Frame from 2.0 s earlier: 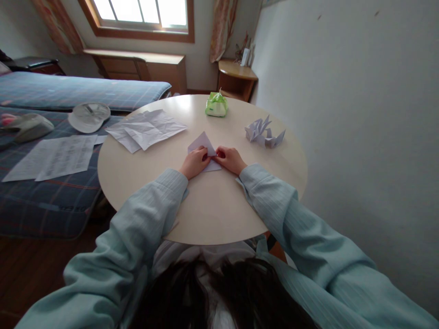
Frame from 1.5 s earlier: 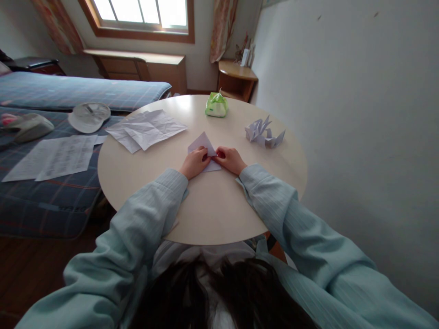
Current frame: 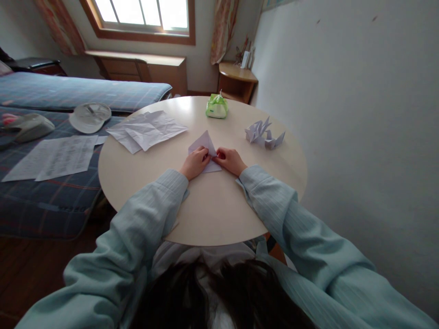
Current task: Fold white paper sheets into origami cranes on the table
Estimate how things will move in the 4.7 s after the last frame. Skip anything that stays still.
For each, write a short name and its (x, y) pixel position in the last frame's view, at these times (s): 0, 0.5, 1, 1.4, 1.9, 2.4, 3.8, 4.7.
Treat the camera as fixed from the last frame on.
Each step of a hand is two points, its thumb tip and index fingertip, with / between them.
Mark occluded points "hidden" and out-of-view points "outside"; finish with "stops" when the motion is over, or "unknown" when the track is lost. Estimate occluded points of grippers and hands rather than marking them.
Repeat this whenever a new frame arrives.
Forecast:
left hand: (210, 156)/(208, 160) (207, 157)/(208, 154) (207, 158)/(207, 157) (207, 159)/(208, 157) (208, 159)/(211, 157) (208, 159)/(211, 158) (201, 154)/(199, 142) (200, 155)/(203, 144)

